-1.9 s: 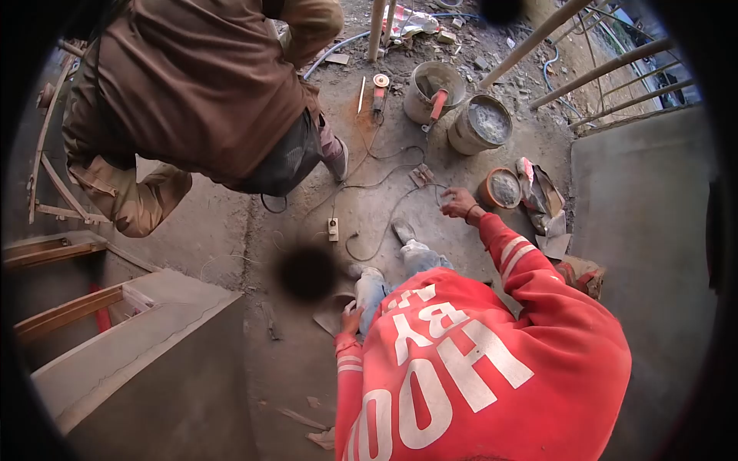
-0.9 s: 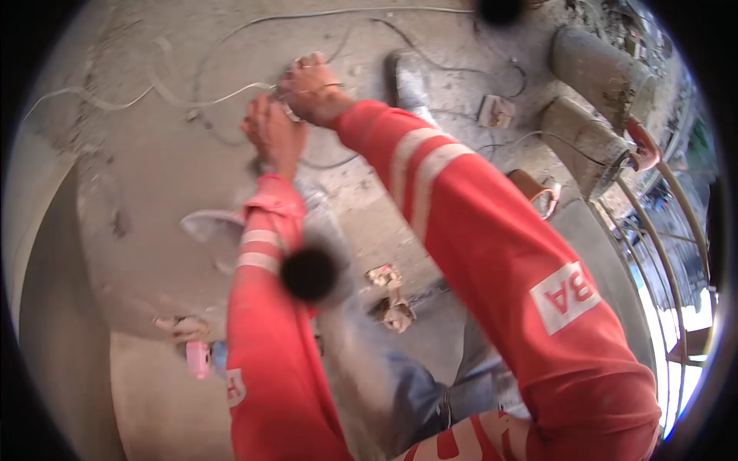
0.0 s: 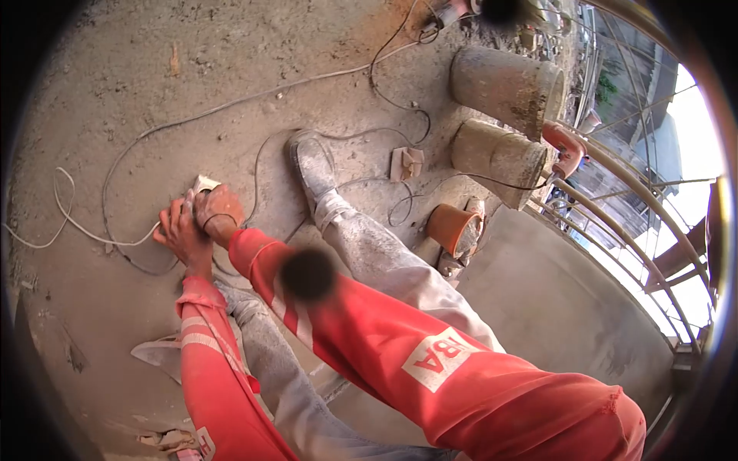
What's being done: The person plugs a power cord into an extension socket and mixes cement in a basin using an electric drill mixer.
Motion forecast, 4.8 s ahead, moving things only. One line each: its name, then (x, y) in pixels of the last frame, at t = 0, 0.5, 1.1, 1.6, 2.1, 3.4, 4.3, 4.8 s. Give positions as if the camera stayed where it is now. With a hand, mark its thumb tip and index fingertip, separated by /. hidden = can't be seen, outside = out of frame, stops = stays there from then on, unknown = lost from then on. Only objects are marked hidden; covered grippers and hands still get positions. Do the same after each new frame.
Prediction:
drill power cord plug: (241, 224) (241, 224) (241, 224) (239, 225) (265, 184) (197, 203) (211, 217) (211, 217)
black grinder cord plug: (206, 192) (212, 193) hidden hidden hidden outside stops
left hand: (199, 211)/(190, 193) (206, 210)/(199, 194) (207, 239)/(185, 219) (213, 238)/(180, 228) (235, 295)/(214, 282) (288, 368)/(280, 355) (331, 386)/(318, 376) (356, 413)/(347, 407)
right hand: (198, 194)/(215, 200) (205, 190)/(220, 198) outside (230, 228)/(240, 210) (263, 196)/(268, 176) (203, 209)/(205, 203) (355, 267)/(366, 225) (568, 142)/(564, 142)

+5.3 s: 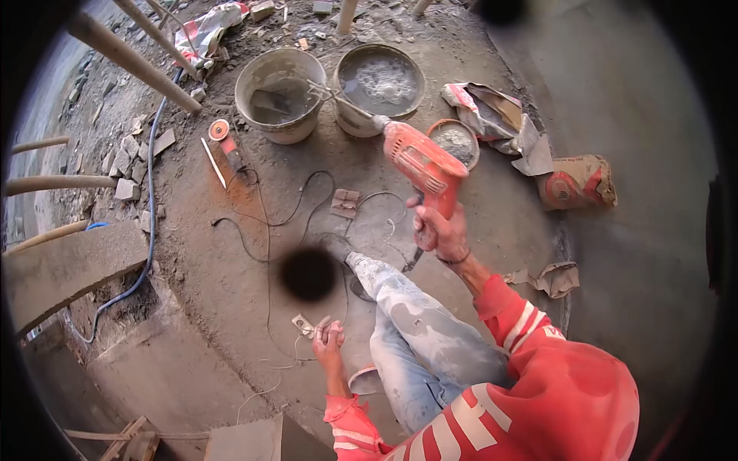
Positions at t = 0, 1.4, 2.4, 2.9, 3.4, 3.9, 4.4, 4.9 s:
orange electric drill mixer: (424, 165) (508, 142) (497, 137) (501, 136) (493, 153) (506, 136) (508, 145) (505, 135)
left hand: (337, 325)/(331, 318) (497, 129)/(503, 134) (481, 130)/(488, 129) (487, 131)/(492, 127) (476, 149)/(478, 148) (491, 137)/(494, 144) (487, 142)/(487, 151) (489, 135)/(492, 142)
right hand: (422, 211)/(415, 203) (520, 154)/(519, 152) (513, 140)/(507, 136) (518, 139)/(510, 134) (513, 119)/(508, 123) (501, 97)/(501, 94) (515, 91)/(512, 92) (512, 95)/(513, 95)

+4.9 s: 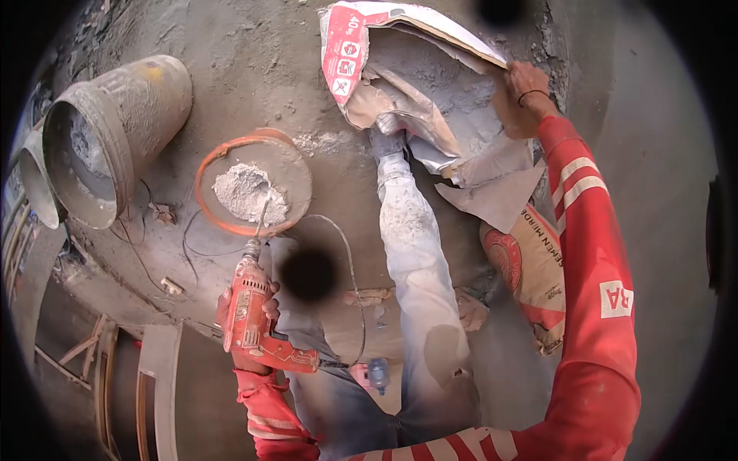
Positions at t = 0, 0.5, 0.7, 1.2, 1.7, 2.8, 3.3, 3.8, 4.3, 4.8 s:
orange electric drill mixer: (251, 311) (250, 323) (253, 328) (271, 306) (261, 313) (255, 312) (251, 312) stops
white and red mortar bag: (424, 86) (477, 116) (478, 108) (461, 113) stops
left hand: (223, 290)/(261, 273) (223, 291)/(254, 275) (228, 286)/(257, 271) (260, 282)/(277, 278) (239, 285)/(253, 275) (229, 281)/(242, 272) (226, 284)/(239, 275) (225, 282)/(238, 276) (224, 281)/(236, 274) (224, 286)/(237, 281)
right hand: (507, 73)/(512, 73) (553, 132)/(557, 127) (539, 133)/(549, 122) (273, 347)/(285, 329) (275, 344)/(283, 335) (271, 343)/(279, 330) (267, 345)/(274, 332) stops

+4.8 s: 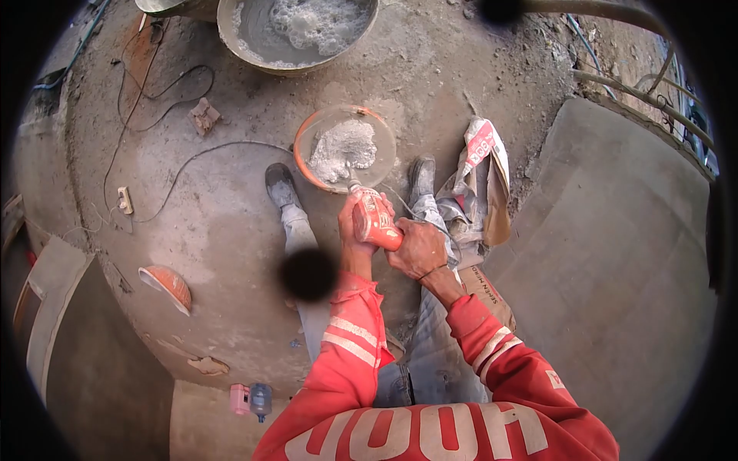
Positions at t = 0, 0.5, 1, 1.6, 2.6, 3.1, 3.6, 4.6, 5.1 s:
orange electric drill mixer: (376, 220) (371, 223) (361, 230) (350, 231) (351, 228) (341, 224) (325, 219) (334, 190) (359, 202)
left hand: (354, 193)/(373, 193) (350, 197)/(369, 195) (341, 208)/(358, 201) (326, 213)/(348, 202) (329, 208)/(352, 200) (320, 204)/(343, 195) (303, 201)/(332, 189) (318, 161)/(329, 163) (343, 174)/(359, 176)
right hand: (391, 243)/(400, 234) (384, 246)/(396, 236) (377, 252)/(387, 243) (374, 253)/(378, 238) (373, 250)/(380, 236) (367, 246)/(370, 229) (352, 237)/(356, 224) (354, 215)/(360, 205) (371, 231)/(380, 222)

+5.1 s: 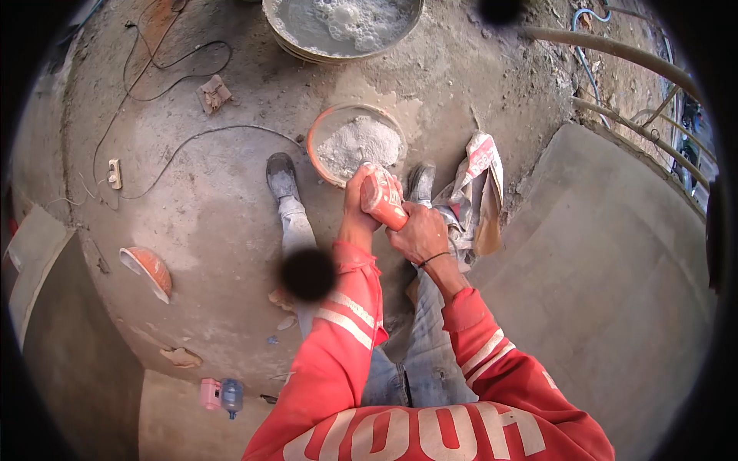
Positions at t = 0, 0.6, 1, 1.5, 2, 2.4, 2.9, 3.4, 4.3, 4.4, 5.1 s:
orange electric drill mixer: (382, 197) (390, 223) (381, 233) (371, 234) (366, 228) (364, 229) (374, 221) (394, 205) (341, 228) (343, 229) (368, 205)
left hand: (368, 167)/(383, 171) (376, 193)/(390, 196) (363, 208)/(383, 206) (355, 212)/(371, 208) (351, 203)/(375, 203) (348, 206)/(374, 205) (351, 200)/(370, 201) (288, 278)/(283, 274) (345, 196)/(353, 205) (346, 199)/(351, 206) (370, 172)/(372, 180)
right hand: (393, 226)/(401, 218) (398, 250)/(407, 242) (391, 257)/(401, 250) (383, 261)/(393, 250) (382, 253)/(390, 239) (381, 256)/(387, 241) (371, 256)/(378, 249) (392, 237)/(394, 241) (337, 263)/(345, 252) (339, 261)/(346, 252) (364, 238)/(370, 229)

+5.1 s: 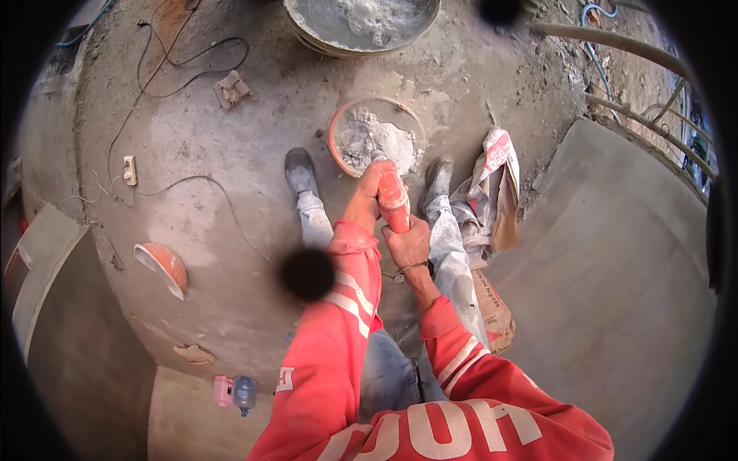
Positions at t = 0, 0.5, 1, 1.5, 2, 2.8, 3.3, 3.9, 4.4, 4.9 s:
orange electric drill mixer: (392, 196) (414, 204) (403, 225) (387, 221) (375, 216) (386, 198) (402, 204) (414, 227) (409, 234) (397, 232)
left hand: (393, 163)/(395, 171) (413, 175)/(414, 183) (404, 195)/(407, 201) (384, 191)/(392, 197) (370, 187)/(381, 192) (382, 163)/(389, 172) (397, 170)/(404, 179) (411, 197)/(416, 204) (407, 208)/(410, 213) (392, 206)/(400, 210)
right hand: (389, 228)/(394, 220) (409, 237)/(413, 229) (402, 256)/(407, 247) (389, 252)/(397, 244) (380, 248)/(388, 240) (391, 230)/(394, 217) (405, 237)/(408, 224) (415, 259)/(418, 248) (406, 265)/(409, 253) (399, 263)/(404, 252)

